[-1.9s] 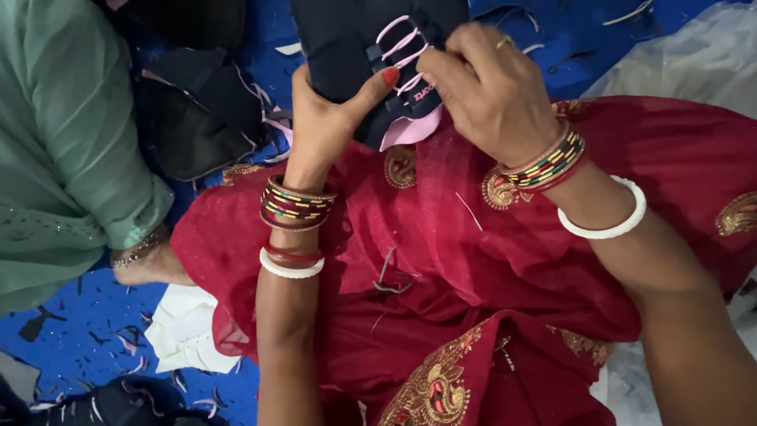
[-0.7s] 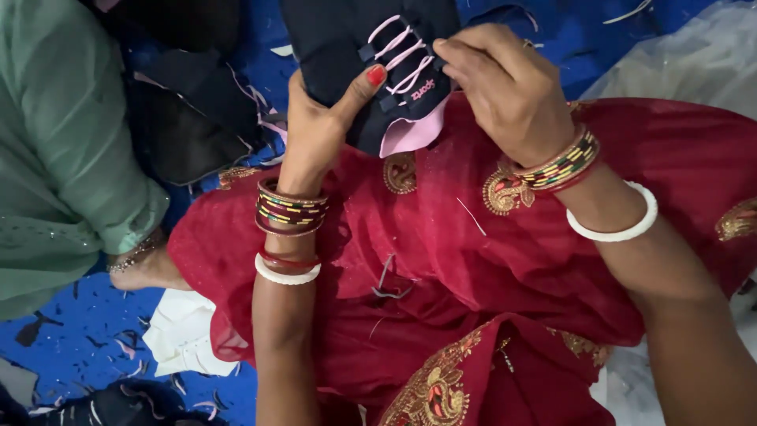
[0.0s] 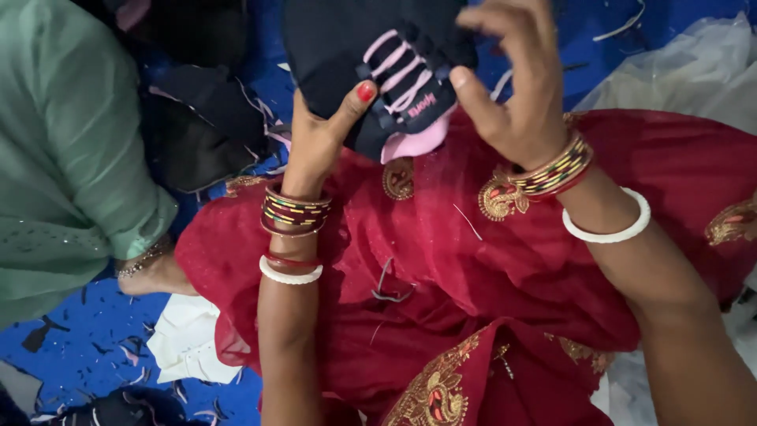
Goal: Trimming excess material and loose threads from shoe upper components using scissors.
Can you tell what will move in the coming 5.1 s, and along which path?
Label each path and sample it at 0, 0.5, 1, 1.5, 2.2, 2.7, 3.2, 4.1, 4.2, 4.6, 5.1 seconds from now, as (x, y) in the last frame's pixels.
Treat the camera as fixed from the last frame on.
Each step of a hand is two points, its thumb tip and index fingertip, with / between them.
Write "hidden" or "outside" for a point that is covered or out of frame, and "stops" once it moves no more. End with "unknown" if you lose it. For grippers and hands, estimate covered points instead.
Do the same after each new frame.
navy shoe upper with pink laces: (378, 69) (542, 19) hidden hidden hidden hidden hidden hidden hidden hidden hidden
navy shoe upper with pink laces: hidden hidden hidden outside (461, 22) (408, 47) (400, 45) (407, 49) (405, 51) (404, 55) (411, 51)
left hand: (375, 90)/(368, 80) (318, 38)/(329, 21) (356, 60)/(356, 50) (353, 40)/(354, 32) (405, 116)/(410, 63) (409, 133)/(405, 83) (402, 123)/(388, 71) (412, 120)/(394, 68) (412, 121)/(397, 72) (426, 124)/(411, 81) (418, 116)/(407, 87)
right hand: (457, 67)/(472, 16) outside outside outside outside (482, 31)/outside (421, 107)/(406, 101) (485, 52)/(495, 35) (468, 63)/(476, 45) (433, 95)/(437, 89) (436, 88)/(434, 78)

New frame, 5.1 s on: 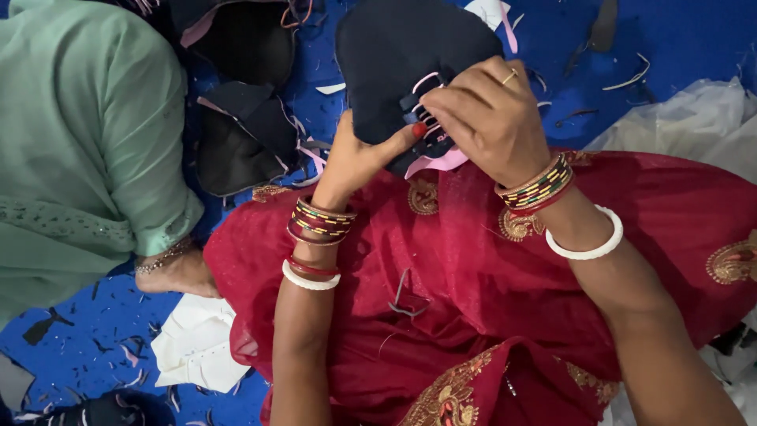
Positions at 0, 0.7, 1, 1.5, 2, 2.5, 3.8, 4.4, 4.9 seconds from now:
navy shoe upper with pink laces: (414, 73) (415, 84) (415, 87) (410, 87) (405, 92) (401, 80) (398, 75) (393, 79) (393, 80)
left hand: (417, 131)/(409, 106) (407, 120)/(406, 111) (417, 130)/(412, 121) (403, 112)/(408, 118) (391, 110)/(395, 113) (397, 107)/(398, 112) (403, 106)/(399, 102) (387, 101)/(384, 98) (380, 98)/(378, 90)
right hand: (434, 106)/(432, 96) (461, 74)/(467, 60) (439, 94)/(444, 89) (419, 121)/(429, 105) (465, 80)/(471, 78) (442, 93)/(450, 90) (441, 88)/(454, 92) (454, 87)/(451, 81) (435, 106)/(417, 94)

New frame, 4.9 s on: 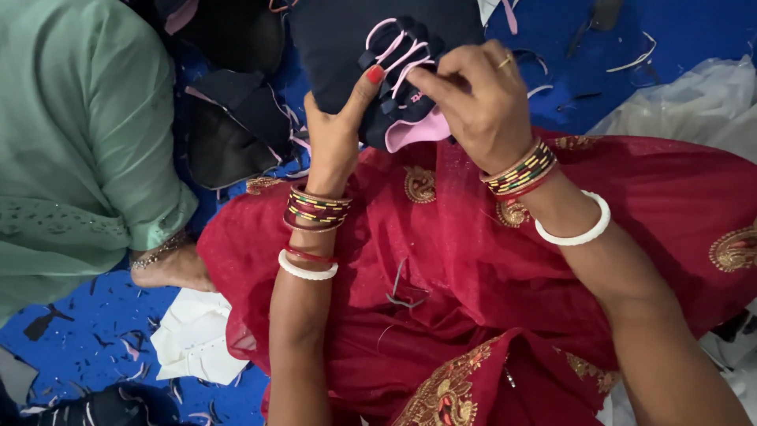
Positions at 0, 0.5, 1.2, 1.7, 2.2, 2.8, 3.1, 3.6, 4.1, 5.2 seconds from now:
navy shoe upper with pink laces: (388, 57) (384, 55) (528, 46) hidden hidden hidden hidden hidden hidden hidden
navy shoe upper with pink laces: hidden hidden outside outside outside outside (435, 27) (418, 44) (413, 35) (412, 39)
left hand: (374, 77)/(373, 70) (356, 73)/(364, 77) (366, 59)/(365, 40) (379, 63)/(372, 45) (380, 61)/(376, 40) (428, 85)/(416, 35) (394, 96)/(401, 51) (382, 94)/(379, 51) (392, 104)/(389, 54) (409, 105)/(400, 77)
right hand: (433, 84)/(413, 72) (436, 76)/(431, 61) (543, 34)/(559, 10) unknown

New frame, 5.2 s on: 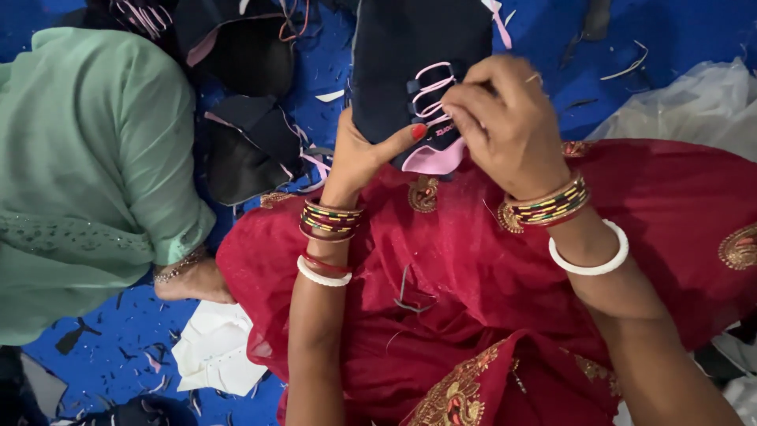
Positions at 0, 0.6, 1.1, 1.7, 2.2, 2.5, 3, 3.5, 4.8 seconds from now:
navy shoe upper with pink laces: (420, 77) (423, 81) (430, 88) (431, 89) (430, 92) (422, 92) (418, 89) (415, 89) (394, 89)
left hand: (417, 131)/(408, 105) (420, 127)/(414, 119) (419, 124)/(415, 119) (415, 111)/(415, 117) (410, 113)/(410, 116) (400, 110)/(399, 117) (398, 109)/(396, 114) (396, 107)/(395, 109) (381, 105)/(375, 96)
right hand: (449, 104)/(455, 98) (441, 108)/(443, 98) (461, 90)/(466, 73) (452, 109)/(449, 109) (448, 109)/(455, 104) (462, 98)/(466, 95) (451, 106)/(462, 95) (443, 118)/(438, 113) (436, 119)/(426, 113)

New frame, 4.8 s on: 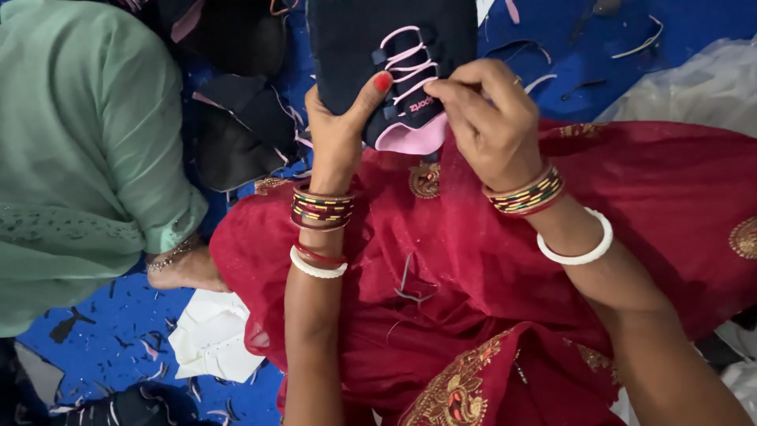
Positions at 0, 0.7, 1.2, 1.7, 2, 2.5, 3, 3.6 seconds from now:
left hand: (382, 81)/(376, 71) (391, 84)/(387, 77) (394, 90)/(389, 84) (387, 92)/(380, 76) (383, 90)/(374, 74) (373, 82)/(373, 68) (370, 89)/(372, 69) (393, 90)/(390, 78)
right hand: (442, 96)/(432, 89) (442, 95)/(430, 82) (421, 114)/(428, 103) (464, 82)/(476, 74) (444, 92)/(459, 82) (453, 88)/(455, 76) (454, 85)/(455, 73) (442, 87)/(452, 82)

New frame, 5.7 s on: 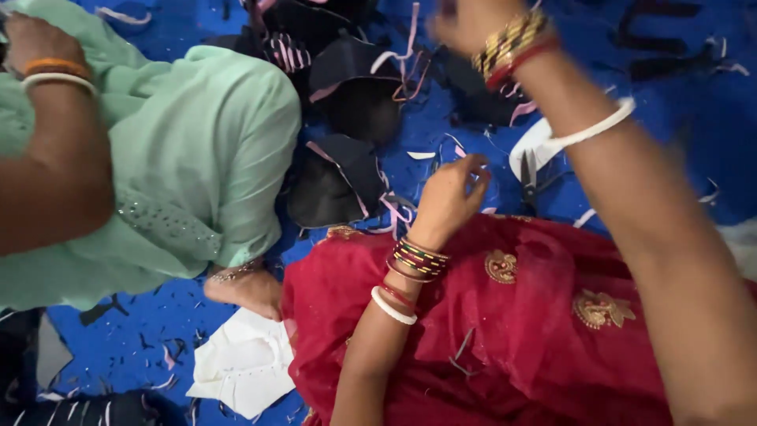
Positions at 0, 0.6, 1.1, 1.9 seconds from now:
navy shoe upper with pink laces: (475, 85) (530, 125) (526, 177) (506, 155)
left hand: (487, 176)/(486, 163) (524, 183)/(498, 128) (504, 196)/(503, 179) (455, 193)/(459, 182)
right hand: (433, 26)/(448, 13) (581, 122)/(580, 110) (588, 185)/(580, 179) (616, 165)/(617, 164)

